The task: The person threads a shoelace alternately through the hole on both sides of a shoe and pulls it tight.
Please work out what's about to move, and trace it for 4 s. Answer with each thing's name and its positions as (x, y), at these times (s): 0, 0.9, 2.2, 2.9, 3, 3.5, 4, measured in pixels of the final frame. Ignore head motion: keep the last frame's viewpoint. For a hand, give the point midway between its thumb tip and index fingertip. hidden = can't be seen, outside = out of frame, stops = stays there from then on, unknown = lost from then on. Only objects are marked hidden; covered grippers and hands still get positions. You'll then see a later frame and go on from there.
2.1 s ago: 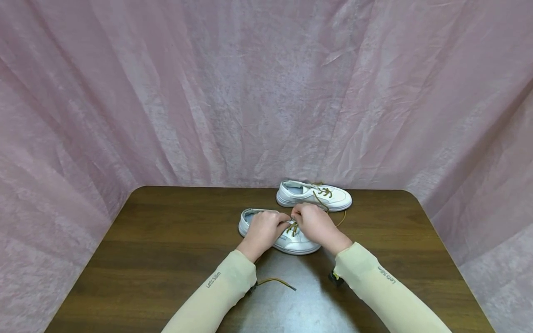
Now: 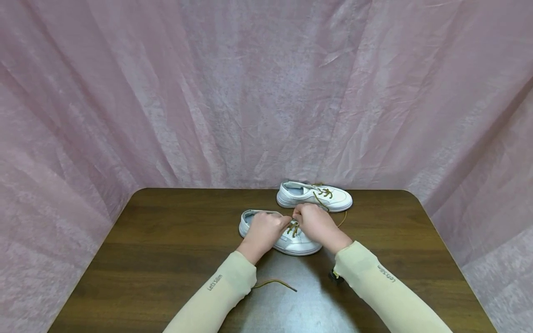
left hand: (284, 222) (282, 222) (264, 218) (249, 197) (248, 197) (246, 197) (279, 207)
right hand: (291, 217) (290, 219) (296, 225) (295, 235) (295, 235) (295, 234) (277, 217)

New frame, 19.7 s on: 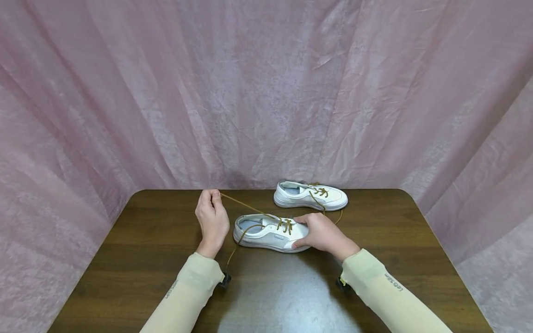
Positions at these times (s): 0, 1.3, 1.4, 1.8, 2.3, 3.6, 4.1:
left hand: (216, 194) (235, 203) (237, 203) (250, 220) (250, 229) (263, 202) (278, 221)
right hand: (290, 232) (290, 232) (290, 231) (288, 230) (289, 229) (285, 208) (280, 208)

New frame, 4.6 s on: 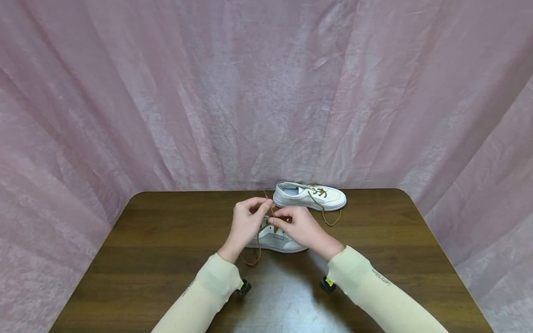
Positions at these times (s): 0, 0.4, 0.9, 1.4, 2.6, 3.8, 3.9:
left hand: (269, 202) (256, 201) (263, 222) (263, 224) (263, 219) (247, 215) (247, 215)
right hand: (268, 219) (271, 219) (272, 217) (271, 215) (279, 201) (287, 202) (287, 201)

